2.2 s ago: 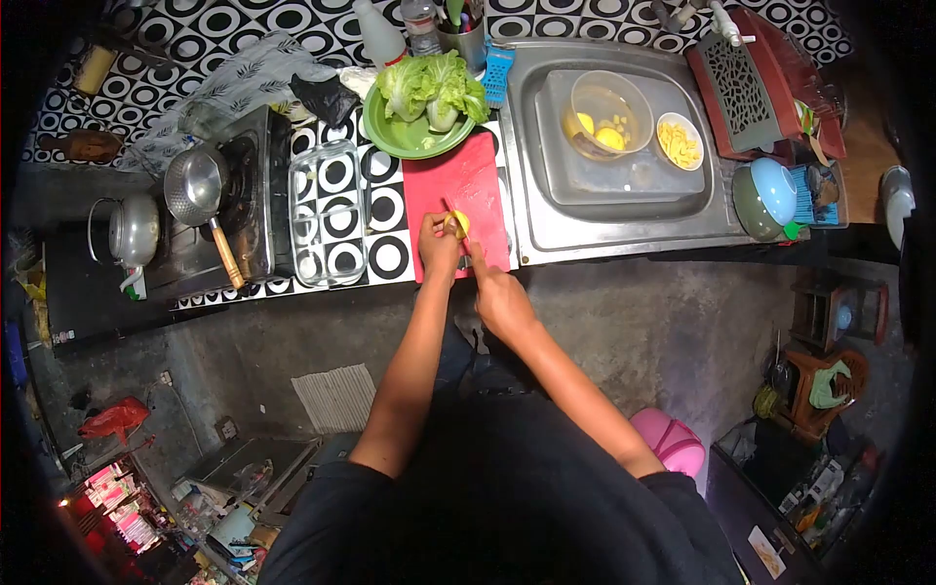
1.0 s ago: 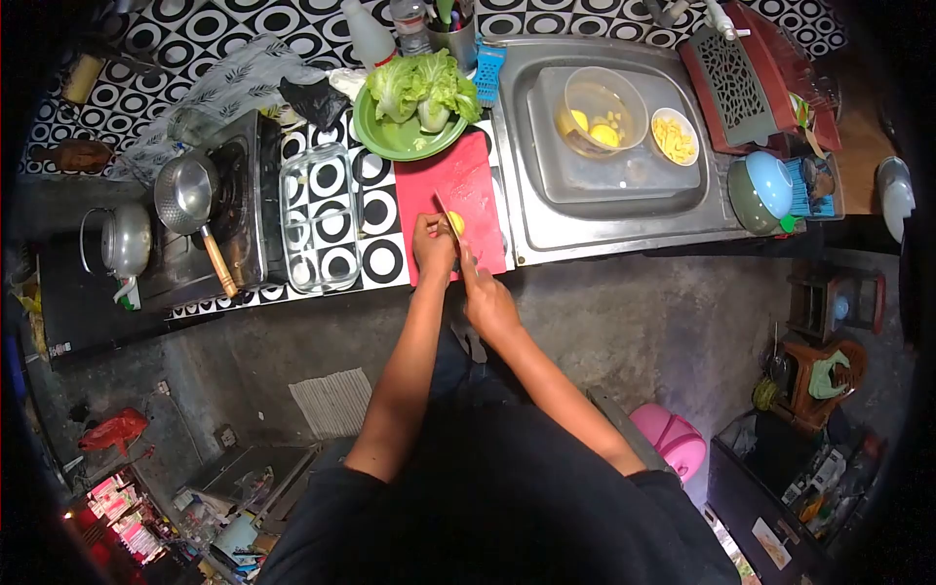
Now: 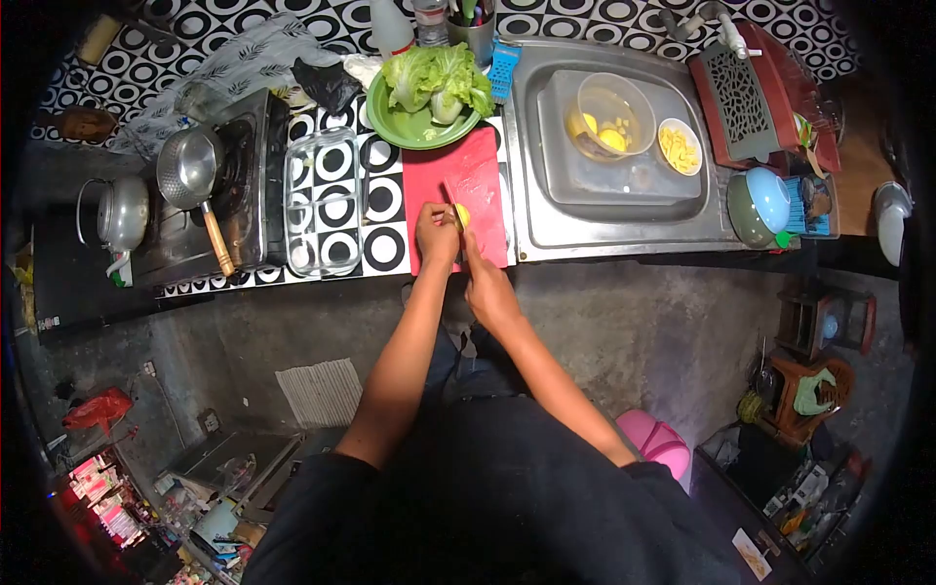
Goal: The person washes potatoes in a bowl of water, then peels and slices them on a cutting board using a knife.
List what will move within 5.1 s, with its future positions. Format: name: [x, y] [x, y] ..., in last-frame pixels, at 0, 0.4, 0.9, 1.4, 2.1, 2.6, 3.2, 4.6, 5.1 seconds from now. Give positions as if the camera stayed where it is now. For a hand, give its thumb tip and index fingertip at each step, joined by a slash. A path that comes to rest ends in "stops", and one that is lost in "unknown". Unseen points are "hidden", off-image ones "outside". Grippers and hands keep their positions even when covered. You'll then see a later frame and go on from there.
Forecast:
kitchen knife: [456, 212] [454, 210] [462, 232] [464, 231] [465, 237] [462, 228] [470, 217] [464, 213] [471, 209]
left hand: [449, 209]/[448, 210] [450, 208]/[448, 211] [451, 207]/[449, 211] [452, 207]/[448, 209] [451, 205]/[448, 211] [452, 204]/[447, 210] [451, 204]/[447, 207] [429, 213]/[425, 195] [446, 224]/[464, 203]
right hand: [475, 277]/[473, 228] [476, 270]/[472, 225] [480, 286]/[477, 240] [479, 280]/[479, 239] [481, 279]/[480, 242] [476, 272]/[476, 238] [483, 253]/[483, 225] [483, 250]/[478, 224] [492, 249]/[484, 218]

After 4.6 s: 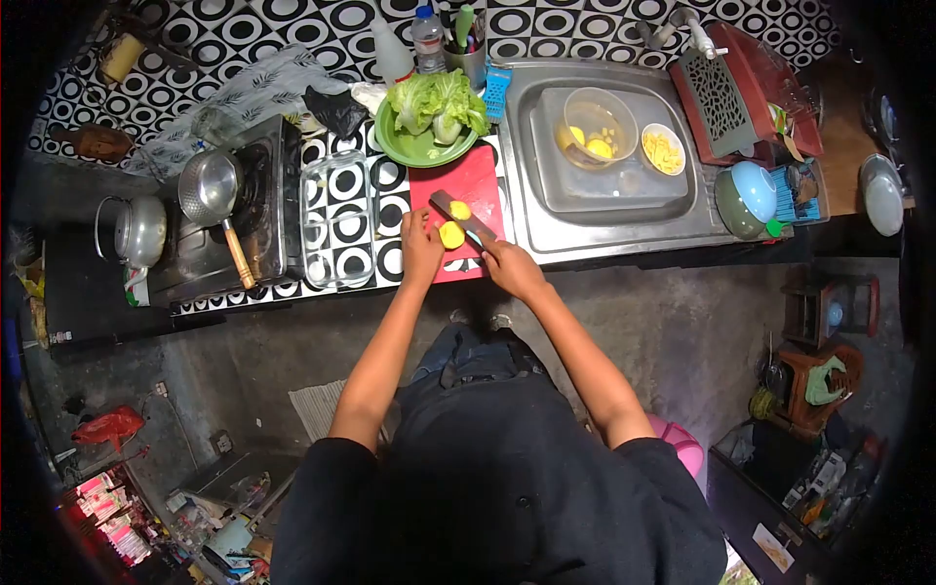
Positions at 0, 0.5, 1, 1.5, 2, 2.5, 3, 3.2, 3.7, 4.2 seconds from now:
kitchen knife: [468, 224] [474, 220] [474, 218] [476, 221] [475, 220] [484, 213] [489, 216] [490, 218] [489, 238] [508, 220]
round yellow potato slice: [459, 211] [467, 207] [470, 208] [466, 213] [465, 215] [454, 196] [438, 193] stops
left hand: [436, 225]/[432, 209] [452, 234]/[467, 214] [454, 223]/[471, 209] [455, 223]/[471, 209] [453, 221]/[467, 208] [445, 204]/[454, 190] [435, 200]/[435, 180] [431, 210]/[434, 188] [452, 238]/[437, 213] [462, 234]/[449, 220]
right hand: [487, 256]/[481, 233] [495, 255]/[486, 228] [496, 256]/[485, 231] [495, 256]/[482, 234] [497, 254]/[485, 230] [504, 246]/[495, 224] [508, 261]/[508, 238] [507, 265]/[509, 242] [506, 281]/[511, 260] [528, 262]/[528, 237]

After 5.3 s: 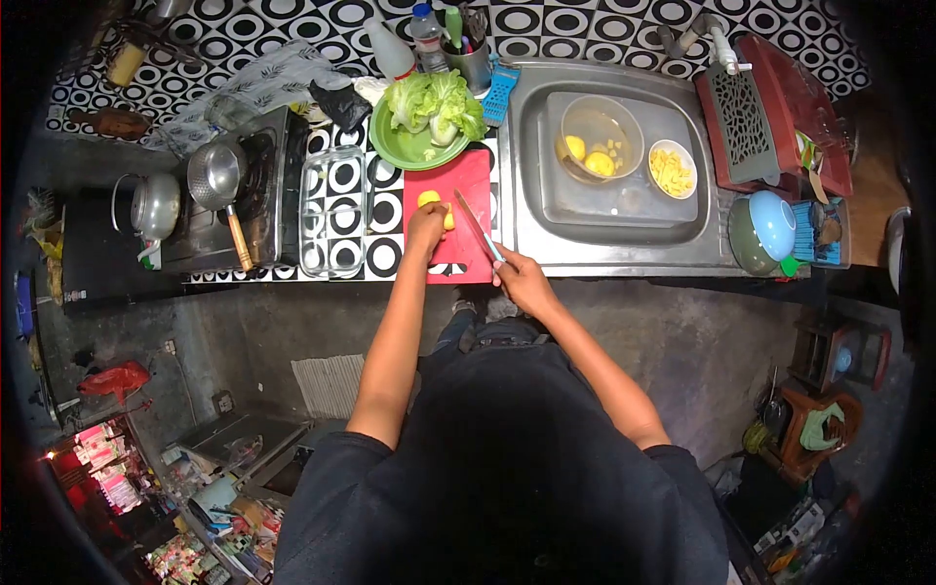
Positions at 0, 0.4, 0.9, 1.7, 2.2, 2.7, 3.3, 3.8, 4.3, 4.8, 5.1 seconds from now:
kitchen knife: [477, 225] [469, 223] [457, 229] [452, 234] [456, 230] [460, 229] [454, 230] [454, 227] [453, 225] [451, 220] [451, 217]
right hand: [496, 265]/[491, 244] [485, 264]/[481, 241] [470, 268]/[470, 240] [465, 273]/[467, 246] [466, 270]/[468, 239] [473, 279]/[477, 243] [466, 287]/[470, 242] [466, 284]/[470, 240] [467, 282]/[471, 239] [464, 274]/[468, 232] [465, 274]/[469, 232]

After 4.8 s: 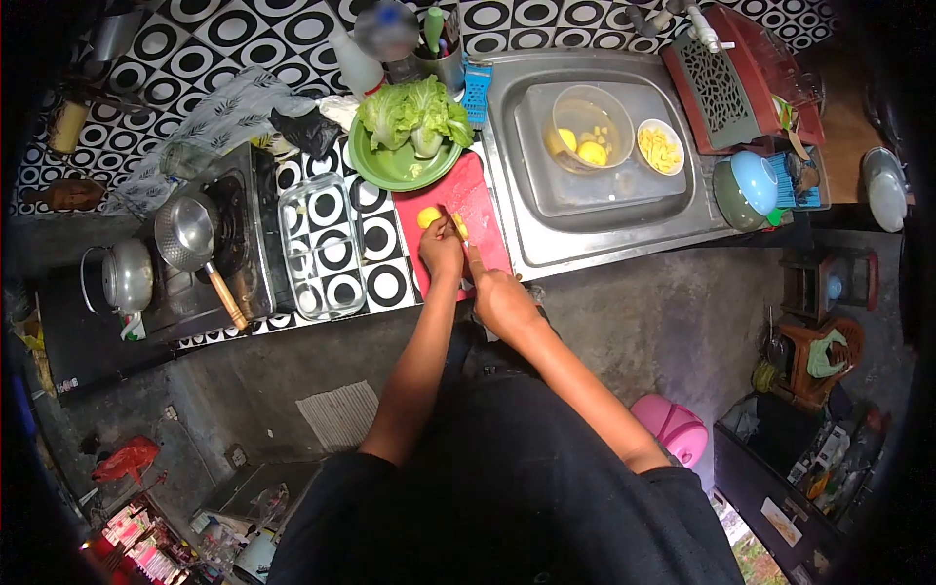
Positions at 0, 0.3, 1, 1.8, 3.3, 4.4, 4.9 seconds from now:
right hand: [485, 291]/[480, 246] [485, 290]/[480, 246] [482, 290]/[480, 243] [483, 279]/[479, 239] [477, 274]/[471, 234] [478, 277]/[474, 247] [473, 269]/[470, 241]

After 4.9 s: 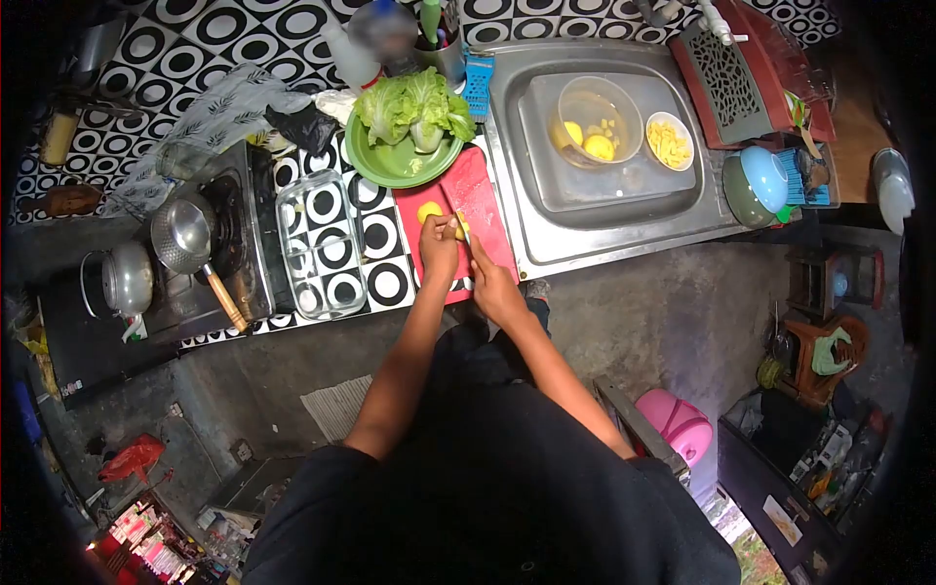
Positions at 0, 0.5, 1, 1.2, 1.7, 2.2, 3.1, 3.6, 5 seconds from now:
kitchen knife: [458, 218] [453, 215] [458, 220] [466, 238] [465, 234] [469, 253] [482, 242] [484, 238] [498, 249]
round yellow potato slice: hidden hidden hidden hidden hidden [469, 239] [470, 233] [460, 208] [460, 208]
left hand: [452, 219]/[452, 220] [451, 218]/[453, 220] [452, 219]/[453, 220] [453, 219]/[453, 221] [454, 217]/[452, 221] [449, 218]/[450, 219] [480, 278]/[485, 259] [492, 254]/[475, 228] [456, 255]/[449, 225]
right hand: [475, 268]/[473, 239] [471, 257]/[467, 229] [474, 262]/[473, 238] [479, 278]/[477, 252] [476, 267]/[476, 242] [485, 291]/[485, 261] [522, 275]/[502, 253] [529, 259]/[503, 243] [530, 288]/[528, 268]

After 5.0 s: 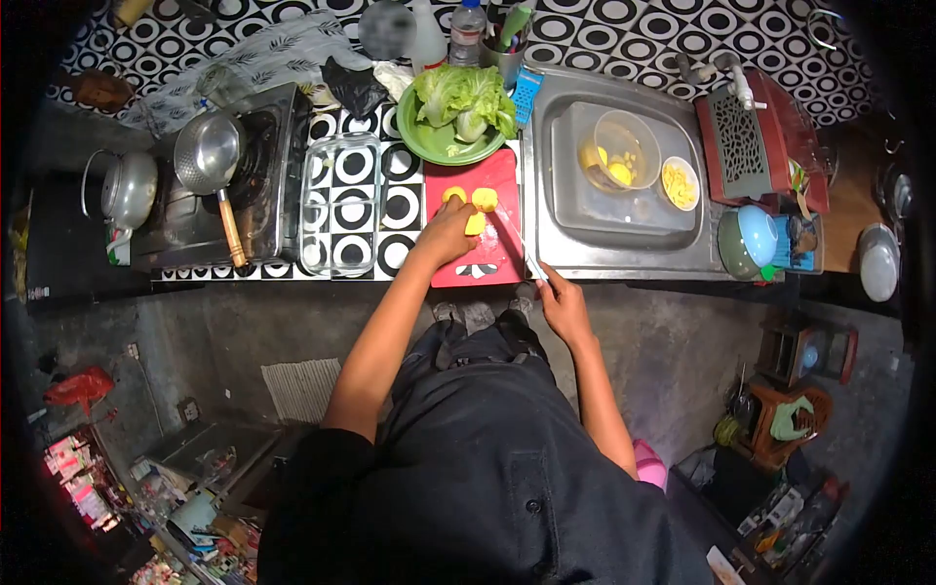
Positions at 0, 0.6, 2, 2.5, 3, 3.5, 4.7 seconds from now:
kitchen knife: [518, 240] [510, 258] [480, 255] [489, 253] [490, 244] stops
left hand: [474, 240]/[474, 210] [469, 236]/[463, 228] [465, 228]/[466, 226] [464, 227]/[460, 223] stops
right hand: [540, 281]/[541, 263] [517, 303]/[521, 284] [492, 297]/[491, 273] [506, 295]/[503, 265] [508, 297]/[507, 263] [510, 295]/[505, 257] [505, 306]/[503, 260]

